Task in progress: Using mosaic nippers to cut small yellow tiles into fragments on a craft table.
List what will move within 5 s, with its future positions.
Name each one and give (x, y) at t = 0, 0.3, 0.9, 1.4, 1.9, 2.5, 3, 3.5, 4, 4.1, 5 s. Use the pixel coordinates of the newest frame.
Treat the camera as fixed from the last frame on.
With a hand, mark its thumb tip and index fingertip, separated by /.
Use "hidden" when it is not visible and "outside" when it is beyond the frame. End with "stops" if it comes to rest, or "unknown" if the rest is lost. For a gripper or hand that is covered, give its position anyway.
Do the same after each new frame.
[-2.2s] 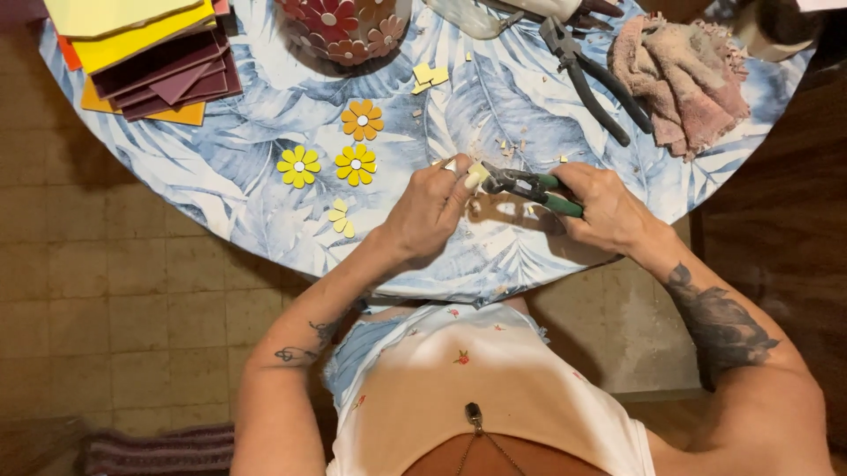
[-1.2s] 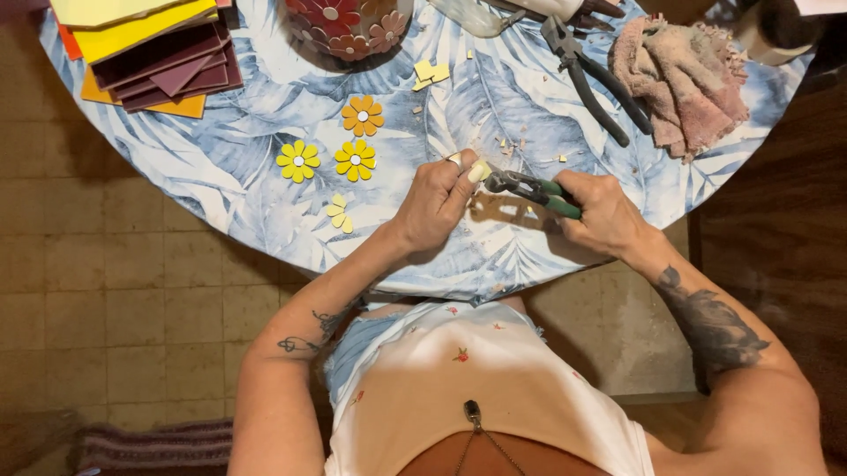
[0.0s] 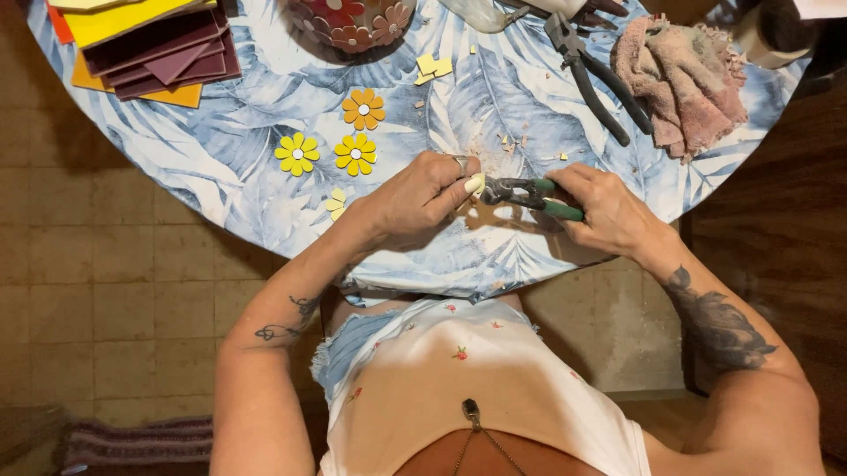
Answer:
pale yellow petal-shaped tile piece: (479, 184) (478, 184) (486, 170) (489, 166) (484, 174) (487, 171) (484, 179) (483, 181) (481, 181) (481, 181) (476, 187)
left hand: (474, 177)/(463, 203) (473, 173)/(465, 203) (474, 167)/(481, 192) (473, 162)/(479, 191) (471, 173)/(470, 195) (471, 168)/(480, 192) (466, 175)/(470, 197) (464, 178)/(470, 198) (463, 179)/(470, 196) (466, 179)/(469, 197) (467, 178)/(472, 203)
right hand: (554, 209)/(547, 183) (551, 208)/(544, 189) (552, 208)/(548, 192) (561, 206)/(550, 179) (554, 202)/(549, 175) (555, 202)/(558, 197) (554, 205)/(548, 178) (549, 210)/(548, 194) (555, 210)/(548, 183) (558, 212)/(548, 181) (555, 211)/(545, 188)

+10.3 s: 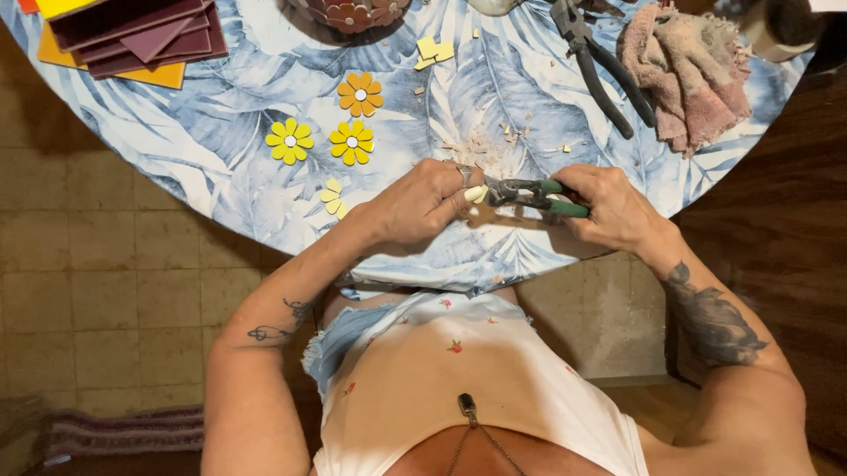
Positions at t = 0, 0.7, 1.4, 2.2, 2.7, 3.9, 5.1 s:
green-handled mosaic nippers: (529, 193) (562, 203) (547, 222) (557, 214) (571, 178) (611, 123) (611, 123)
pale yellow petal-shaped tile piece: (480, 193) (493, 214) (496, 221) (496, 217) (487, 215) hidden (357, 201)
left hand: (476, 182)/(471, 211) (485, 203)/(489, 227) (494, 207)/(497, 214) (490, 223)/(495, 205) (480, 224)/(482, 206) (351, 205)/(352, 203) (265, 187)/(254, 171)
right hand: (557, 206)/(552, 193) (502, 219)/(516, 192) (502, 227)/(517, 203) (503, 220)/(518, 196) (536, 204)/(554, 171) (370, 213)/(365, 196) (344, 204)/(342, 187)

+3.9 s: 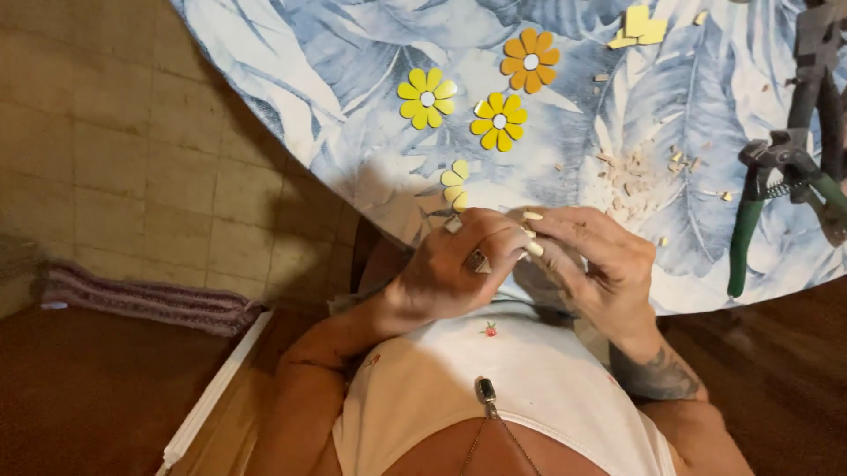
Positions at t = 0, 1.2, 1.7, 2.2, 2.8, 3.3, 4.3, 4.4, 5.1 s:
green-handled mosaic nippers: (781, 178) (781, 178) (781, 178) (781, 178) (781, 178) (804, 184) outside outside outside
left hand: (520, 241)/(525, 242) (412, 180)/(407, 160) (406, 183)/(404, 163) (408, 182)/(406, 162) (477, 229)/(468, 193) (596, 275)/(610, 219) (673, 204)/(709, 135) (692, 242)/(708, 167) (704, 295)/(742, 278)
right hand: (523, 243)/(528, 225) (480, 209)/(485, 190) (471, 208)/(479, 196) (470, 209)/(479, 196) (716, 221)/(731, 212) (806, 233)/(802, 241) outside outside outside

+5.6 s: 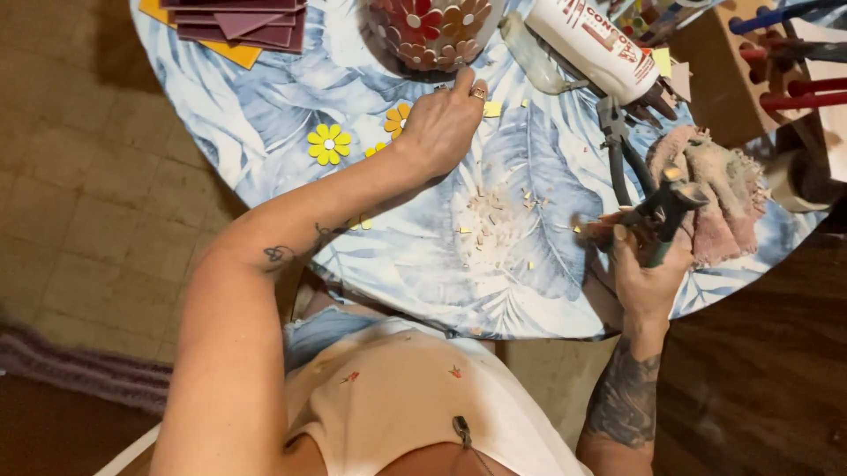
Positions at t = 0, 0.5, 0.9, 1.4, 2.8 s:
green-handled mosaic nippers: (659, 218) (644, 194) (618, 186) (651, 198) (534, 235)
pale yellow square tile piece: (490, 119) (502, 144) (487, 176) (488, 201) (482, 214)
left hand: (449, 118)/(472, 94) (505, 148)/(506, 139) (482, 191)/(492, 165) (486, 204)/(483, 192) (476, 213)/(483, 197)
right hand: (621, 221)/(616, 218) (613, 211)/(621, 210) (602, 210)/(609, 214) (615, 213)/(615, 217) (566, 256)/(561, 230)

